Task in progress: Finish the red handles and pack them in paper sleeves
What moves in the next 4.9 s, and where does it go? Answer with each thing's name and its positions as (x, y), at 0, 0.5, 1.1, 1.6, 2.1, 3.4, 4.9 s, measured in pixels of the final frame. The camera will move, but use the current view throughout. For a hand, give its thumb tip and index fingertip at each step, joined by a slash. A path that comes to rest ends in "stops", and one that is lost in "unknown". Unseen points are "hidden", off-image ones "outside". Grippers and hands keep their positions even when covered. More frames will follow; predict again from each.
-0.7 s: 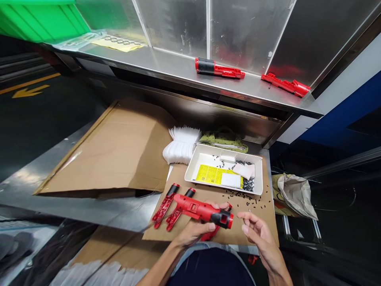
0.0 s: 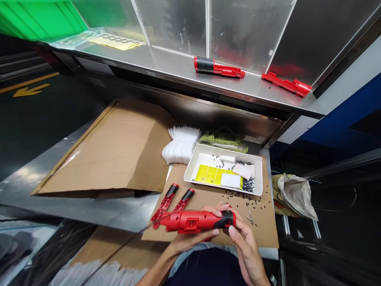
red handle with black grip: (199, 221) (202, 223) (199, 208) (211, 223) (209, 207) (227, 207) (236, 216)
small metal clippers: (249, 217) (249, 217) (249, 217) (249, 217) (249, 217) hidden (245, 253)
left hand: (217, 233)/(220, 218) (221, 236)/(224, 220) (215, 220)/(220, 204) (230, 235)/(237, 218) (220, 225)/(227, 200) (222, 202)/(233, 214) (231, 214)/(242, 210)
right hand: (229, 228)/(222, 217) (232, 222)/(225, 212) (239, 217)/(232, 217) (237, 224)/(230, 212) (245, 225)/(234, 220) (246, 215)/(247, 218) (244, 269)/(254, 266)

